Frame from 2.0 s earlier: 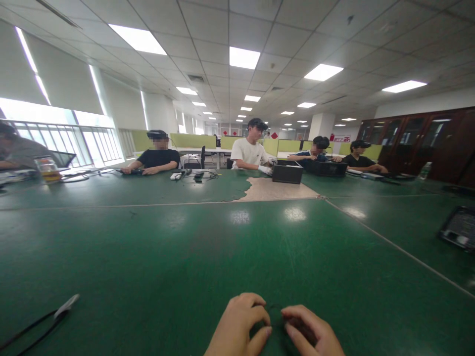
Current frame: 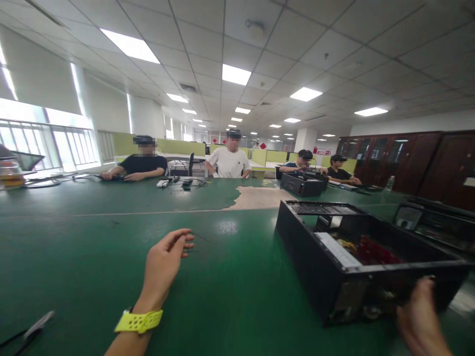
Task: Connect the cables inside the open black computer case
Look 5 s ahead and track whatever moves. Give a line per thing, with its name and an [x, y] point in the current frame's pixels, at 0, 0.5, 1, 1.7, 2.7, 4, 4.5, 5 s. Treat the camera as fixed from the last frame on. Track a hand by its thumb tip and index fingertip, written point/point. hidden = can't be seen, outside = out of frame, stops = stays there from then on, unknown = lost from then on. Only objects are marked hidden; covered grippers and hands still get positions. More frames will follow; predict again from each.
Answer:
open black computer case: [278, 197] [235, 186] stops
open black computer case: [438, 227] [438, 227] [438, 227] [438, 227] [438, 227] [438, 227] [438, 227] [315, 272]
left hand: [187, 238]/[190, 233] [166, 232]/[169, 231] [239, 299]/[245, 297] [243, 284]/[240, 284] [255, 297]/[253, 271] [240, 264]/[237, 260] [236, 265]/[238, 262] [208, 248]/[210, 244]

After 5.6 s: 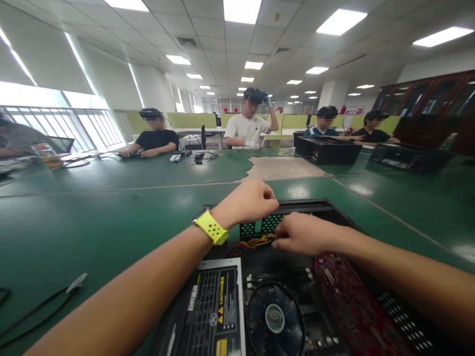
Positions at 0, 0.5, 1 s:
yellow and black power cable: [258, 242] [284, 240] [288, 240]
left hand: [274, 204]/[274, 213] [269, 273]/[268, 267] [276, 246]/[273, 250]
right hand: [276, 242]/[284, 244] [297, 267]/[299, 267] [306, 274]/[303, 267]

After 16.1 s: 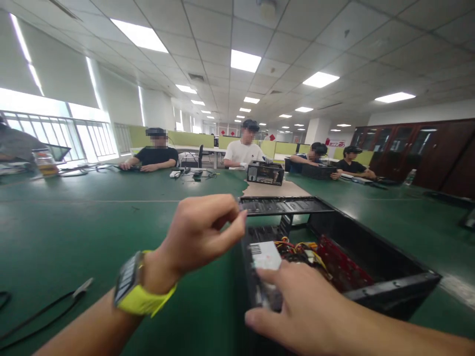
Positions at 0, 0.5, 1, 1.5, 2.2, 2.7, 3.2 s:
open black computer case: [327, 267] [259, 272] stops
multicolored power cable bundle: [298, 252] [245, 258] [221, 286] [242, 279] [214, 288] [227, 287] [237, 285]
left hand: [243, 214]/[228, 231] [239, 261]/[236, 261] [240, 253]/[238, 257] [239, 273]/[238, 262] [243, 260]/[236, 261] unknown
right hand: [254, 318]/[259, 297] [249, 275]/[257, 268] [231, 315]/[232, 319] [260, 267]/[264, 263] outside/[227, 351] [240, 260]/[249, 271] [264, 250]/[262, 252]

